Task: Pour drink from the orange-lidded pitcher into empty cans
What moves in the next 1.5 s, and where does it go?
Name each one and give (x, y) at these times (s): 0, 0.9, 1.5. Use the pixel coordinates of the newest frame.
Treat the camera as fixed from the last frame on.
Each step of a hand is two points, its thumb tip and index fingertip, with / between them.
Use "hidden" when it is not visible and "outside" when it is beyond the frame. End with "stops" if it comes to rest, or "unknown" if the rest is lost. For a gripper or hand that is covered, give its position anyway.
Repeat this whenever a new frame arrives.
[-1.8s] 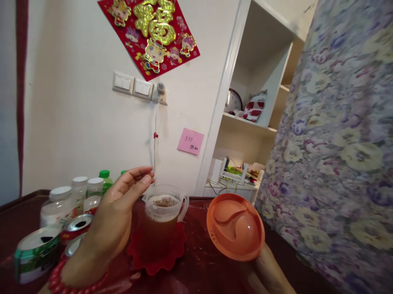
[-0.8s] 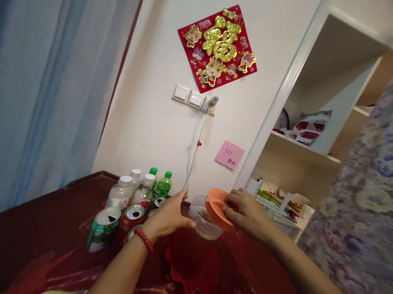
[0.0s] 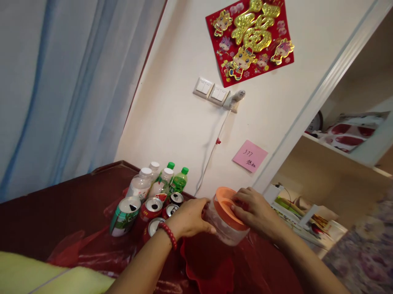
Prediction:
right hand: (233, 204)/(235, 211) (228, 213)/(232, 220) (246, 200)/(237, 194)

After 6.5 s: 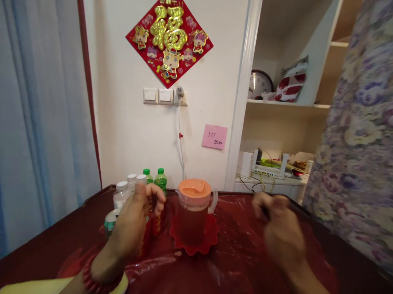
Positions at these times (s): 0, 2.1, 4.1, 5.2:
orange pitcher lid: (195, 189) (195, 189) (267, 193) (268, 198)
clear plastic pitcher: (194, 216) (194, 216) (264, 219) (265, 225)
right hand: (275, 199)/(262, 223) (216, 188)/(216, 191) (288, 206)/(288, 206) (219, 250)/(210, 255)

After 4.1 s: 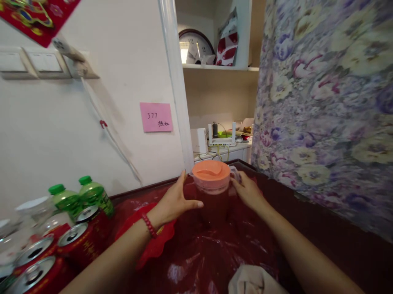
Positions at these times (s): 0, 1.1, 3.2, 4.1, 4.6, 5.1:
red drink can: (46, 284) (46, 284) (103, 260) (143, 212) (136, 211) (141, 213)
left hand: (202, 201)/(188, 168) outside (115, 273)/(125, 224) (149, 211)/(145, 203) (144, 212)/(141, 203) (150, 214)/(145, 201)
right hand: (232, 176)/(234, 175) (176, 247)/(168, 258) (156, 277)/(154, 248) (183, 230)/(178, 229) (162, 244)/(161, 251) (158, 248)/(158, 252)

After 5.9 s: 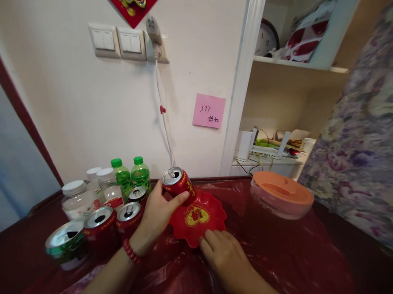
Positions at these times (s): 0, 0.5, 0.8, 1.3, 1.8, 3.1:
red drink can: (179, 186) (183, 191) (183, 194) (183, 195) (183, 197) (196, 225)
left hand: (189, 190)/(178, 179) (191, 195)/(181, 182) (191, 199)/(182, 183) (191, 200)/(183, 184) (192, 202)/(183, 184) (195, 175)/(183, 159)

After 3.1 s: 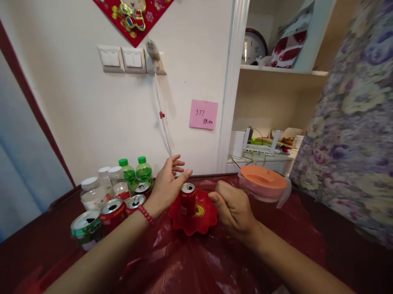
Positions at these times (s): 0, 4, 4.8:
orange pitcher lid: (263, 177) (262, 176) (240, 159)
clear plastic pitcher: (259, 203) (259, 203) (241, 186)
left hand: (190, 169)/(180, 156) (196, 198)/(185, 183) (195, 204)/(189, 189)
right hand: (213, 193)/(221, 210) (290, 179)/(279, 188) (270, 157)/(269, 172)

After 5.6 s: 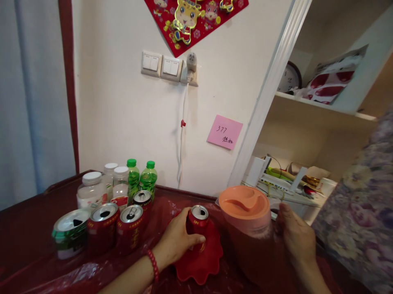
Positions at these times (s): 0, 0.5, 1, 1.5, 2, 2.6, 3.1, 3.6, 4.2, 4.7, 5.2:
orange pitcher lid: (244, 203) (236, 208) (233, 210) stops
clear plastic pitcher: (252, 242) (248, 247) stops
left hand: (202, 238)/(198, 214) (201, 242)/(200, 212) (201, 246)/(199, 216) stops
right hand: (281, 203)/(282, 222) (272, 203)/(277, 228) (268, 204)/(276, 229) (267, 205)/(275, 228) (266, 205)/(270, 224) (267, 205)/(276, 229) (267, 205)/(275, 228) (268, 206)/(276, 228) (268, 205)/(277, 228) (267, 206)/(273, 227) (266, 206)/(272, 227)

